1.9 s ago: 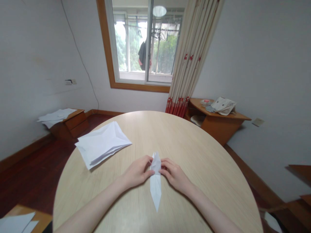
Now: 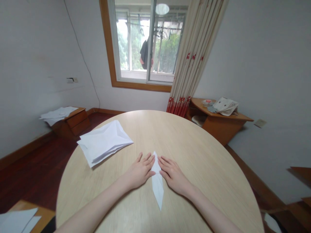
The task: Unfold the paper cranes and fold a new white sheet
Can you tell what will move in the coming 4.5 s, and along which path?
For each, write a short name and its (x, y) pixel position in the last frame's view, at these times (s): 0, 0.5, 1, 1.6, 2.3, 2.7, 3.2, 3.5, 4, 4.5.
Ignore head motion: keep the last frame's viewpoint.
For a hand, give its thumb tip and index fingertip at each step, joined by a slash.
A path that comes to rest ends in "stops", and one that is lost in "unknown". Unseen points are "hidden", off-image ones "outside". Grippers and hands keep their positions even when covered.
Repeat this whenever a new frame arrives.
folded white origami paper: (157, 178) (157, 177) (159, 175) (161, 175) (156, 176) (152, 174) (155, 177) stops
left hand: (155, 172)/(158, 160) (156, 171)/(158, 160) (157, 169)/(157, 160) (158, 170)/(157, 161) (157, 165)/(160, 166) (150, 164)/(154, 161) (152, 167)/(154, 165) (151, 167)/(156, 167) (152, 171)/(157, 169) (152, 178)/(158, 170)
right hand: (161, 171)/(154, 161) (161, 168)/(158, 160) (162, 165)/(163, 171) (163, 163)/(163, 168) (163, 166)/(158, 169) (162, 168)/(155, 165) (159, 170)/(154, 164) (160, 169)/(154, 163) (162, 168)/(157, 171) (163, 174)/(158, 171)

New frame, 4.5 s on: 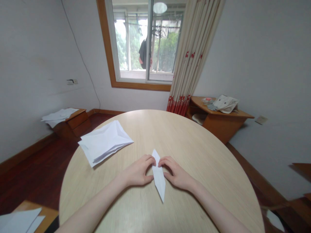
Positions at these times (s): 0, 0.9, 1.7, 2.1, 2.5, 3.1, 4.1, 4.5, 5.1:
folded white origami paper: (158, 175) (158, 165) (158, 162) (157, 163) (157, 163) (156, 164) (157, 162) (157, 159) (157, 157)
left hand: (152, 177)/(158, 168) (157, 172)/(158, 171) (156, 171)/(157, 154) (156, 169)/(159, 153) (156, 168)/(156, 156) (158, 175)/(156, 158) (161, 174)/(157, 158) (160, 172)/(156, 153) (155, 164)/(155, 148)
right hand: (163, 172)/(158, 169) (161, 169)/(160, 172) (161, 168)/(157, 160) (161, 168)/(156, 154) (161, 168)/(155, 158) (161, 167)/(156, 158) (161, 164)/(156, 159) (162, 162)/(158, 154) (161, 163)/(160, 153)

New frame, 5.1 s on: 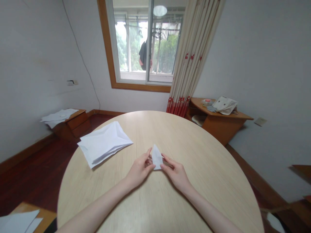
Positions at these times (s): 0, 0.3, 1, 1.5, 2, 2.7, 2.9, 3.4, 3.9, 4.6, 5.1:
folded white origami paper: (156, 159) (157, 160) (158, 162) (158, 161) (158, 160) (158, 160) (158, 161) (157, 165) (157, 165) (159, 165) (158, 168)
left hand: (154, 166)/(154, 149) (157, 166)/(158, 163) (160, 169)/(159, 167) (160, 169)/(159, 166) (160, 169)/(159, 166) (156, 165)/(154, 152) (156, 165)/(156, 155) (156, 164)/(155, 163) (155, 162)/(152, 158) (156, 163)/(159, 166) (156, 164)/(160, 166)
right hand: (161, 164)/(160, 154) (162, 164)/(158, 156) (163, 165)/(160, 166) (160, 169)/(157, 168) (158, 175)/(157, 168) (159, 168)/(158, 164) (160, 168)/(159, 163) (160, 166)/(159, 170) (160, 167)/(158, 164) (159, 170)/(158, 164) (160, 170)/(158, 165)

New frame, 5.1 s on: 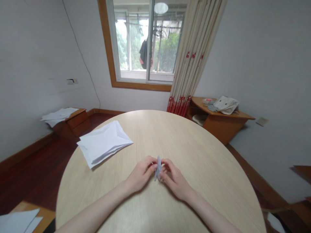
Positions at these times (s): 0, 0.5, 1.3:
right hand: (160, 171)/(158, 165) (163, 166)/(158, 166) (161, 168)/(161, 175)

